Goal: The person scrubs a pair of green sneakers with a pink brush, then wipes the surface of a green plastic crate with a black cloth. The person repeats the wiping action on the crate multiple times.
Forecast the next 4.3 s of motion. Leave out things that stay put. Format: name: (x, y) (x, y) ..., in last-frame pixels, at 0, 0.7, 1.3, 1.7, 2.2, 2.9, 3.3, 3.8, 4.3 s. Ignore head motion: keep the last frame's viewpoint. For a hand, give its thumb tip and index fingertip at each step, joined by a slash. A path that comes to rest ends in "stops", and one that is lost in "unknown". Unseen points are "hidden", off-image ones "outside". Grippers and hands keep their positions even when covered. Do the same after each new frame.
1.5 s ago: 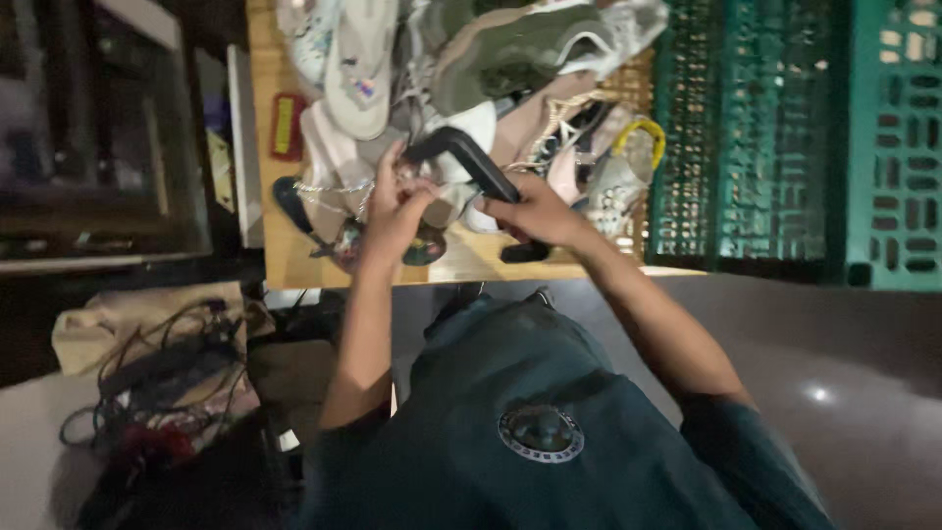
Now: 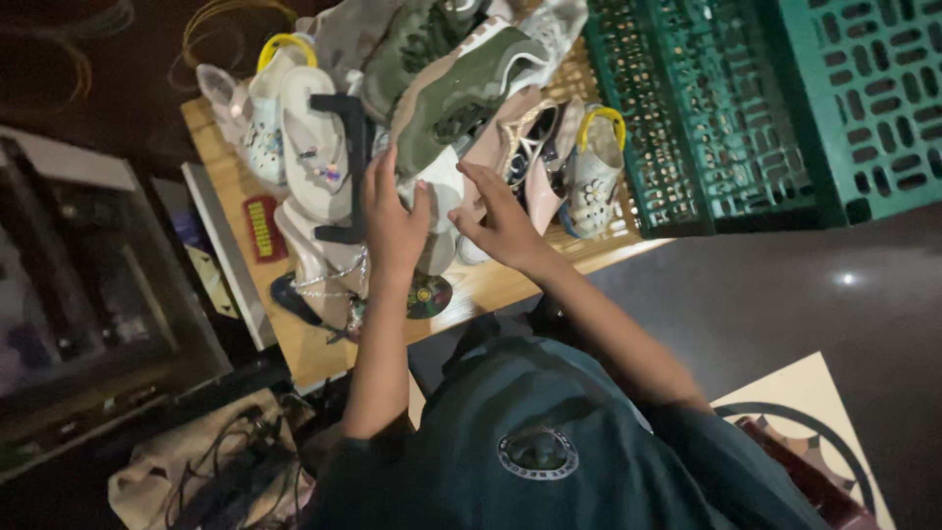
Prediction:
left hand: (421, 184)/(393, 146) (719, 233)/(744, 182) outside outside outside outside outside outside outside
right hand: (455, 218)/(463, 163) (684, 297)/(749, 227) outside outside outside outside outside outside outside

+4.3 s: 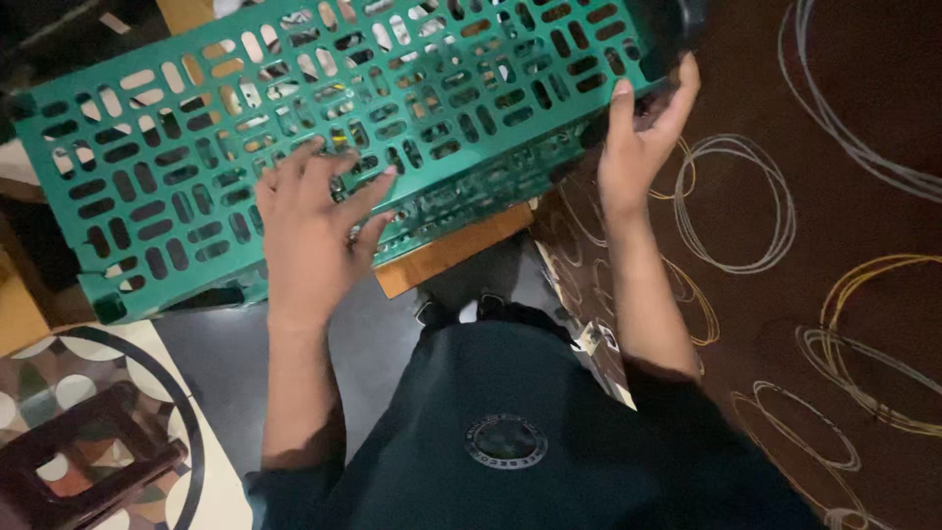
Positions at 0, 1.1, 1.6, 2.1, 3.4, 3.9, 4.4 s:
black U-shaped plastic handle: (677, 21) outside outside outside outside outside outside
left hand: (387, 224)/(391, 175) (453, 140)/(407, 45) (618, 107)/outside (587, 137)/(585, 8) (591, 143)/(589, 18) (536, 97)/outside (545, 94)/outside
right hand: (625, 86)/(683, 49) (621, 59)/(661, 20) (621, 53)/(638, 21) (630, 45)/(650, 22) (649, 35)/(670, 6) outside outside

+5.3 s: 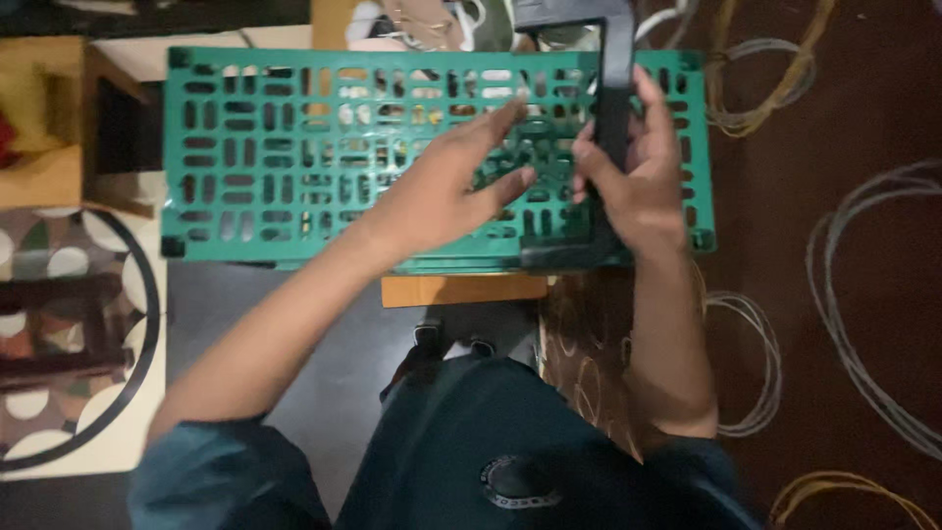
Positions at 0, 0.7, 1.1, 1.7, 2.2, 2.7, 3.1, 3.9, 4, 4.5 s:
black U-shaped plastic handle: (614, 125) (175, 370) (79, 435) (106, 209) (164, 174) (175, 87) outside outside outside outside
left hand: (528, 180)/(517, 94) (169, 373)/(177, 356) (65, 438)/(79, 454) (18, 278)/(11, 249) (32, 178)/(55, 169) (79, 88)/(110, 73) outside outside outside outside
right hand: (577, 147)/(627, 65) (217, 401)/(157, 334) (99, 462)/(49, 401) (83, 233)/(90, 213) (124, 154)/(142, 130) (134, 78)/(159, 63) outside outside outside outside

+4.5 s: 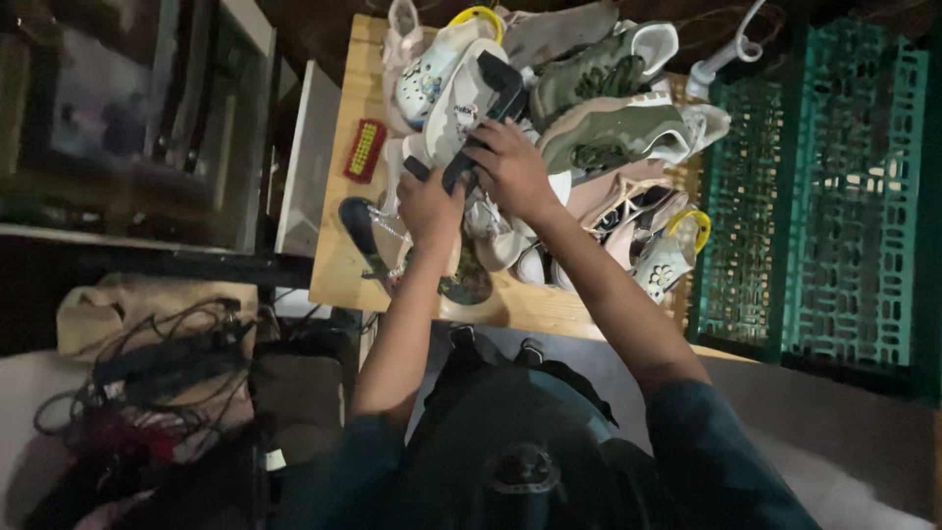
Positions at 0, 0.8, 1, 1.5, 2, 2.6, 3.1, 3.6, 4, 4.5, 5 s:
black U-shaped plastic handle: (468, 159) (489, 149) (492, 169) stops
left hand: (467, 181)/(441, 173) (479, 215)/(449, 167) (545, 247)/(524, 193) (727, 387)/(758, 348) (869, 472)/(900, 476) outside outside outside outside (856, 367)/(843, 323) (844, 357)/(822, 313)
right hand: (477, 174)/(464, 150) outside outside outside (898, 529)/outside outside (918, 368)/(925, 352) (941, 363)/outside (928, 355)/(930, 348) outside outside/(915, 381)

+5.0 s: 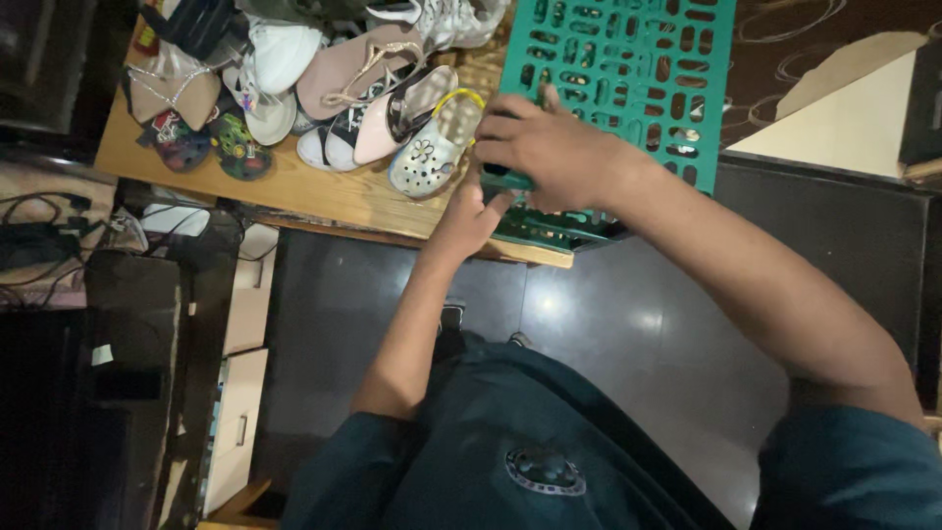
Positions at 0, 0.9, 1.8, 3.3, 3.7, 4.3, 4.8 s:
green perforated plastic shelf: (621, 74) (621, 74) (621, 74) (621, 74) (621, 74) (621, 74) (625, 3)
left hand: (512, 194)/(493, 149) (485, 197)/(467, 132) (760, 157)/(721, 92) outside outside outside outside
right hand: (538, 203)/(473, 160) (539, 219)/(506, 142) (774, 201)/(780, 121) outside outside outside outside

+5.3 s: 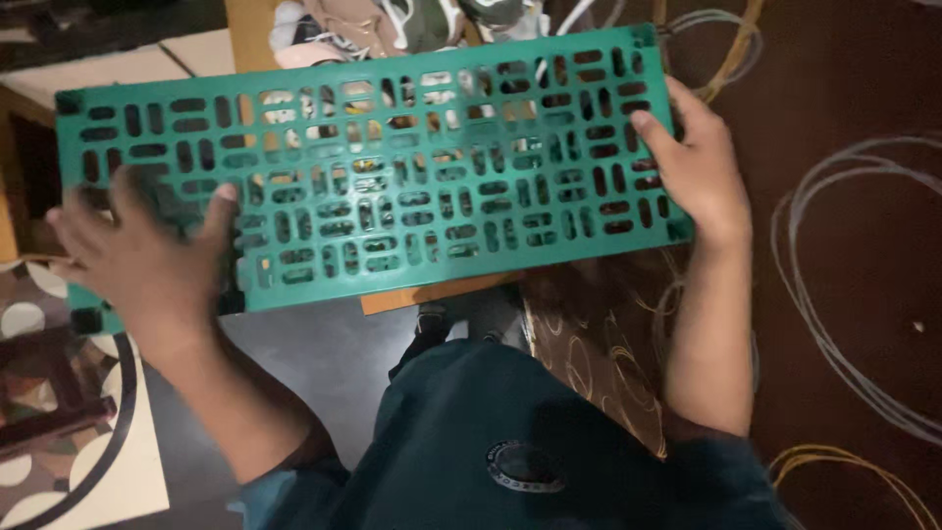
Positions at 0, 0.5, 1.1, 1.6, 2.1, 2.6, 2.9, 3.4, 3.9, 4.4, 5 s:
green perforated plastic shelf: (375, 174) (404, 171) (397, 168) (327, 302) (257, 390) (126, 494) (148, 476) (78, 379) outside outside outside
left hand: (229, 207)/(119, 171) (141, 224)/(80, 239) (88, 269)/(5, 254) outside outside outside outside outside outside outside outside
right hand: (638, 114)/(649, 73) (591, 174)/(656, 116) (620, 180)/(675, 132) (539, 222)/(547, 217) (385, 320)/(394, 315) (218, 464)/(221, 408) outside outside outside outside/(1, 71) (203, 8)/(227, 16)

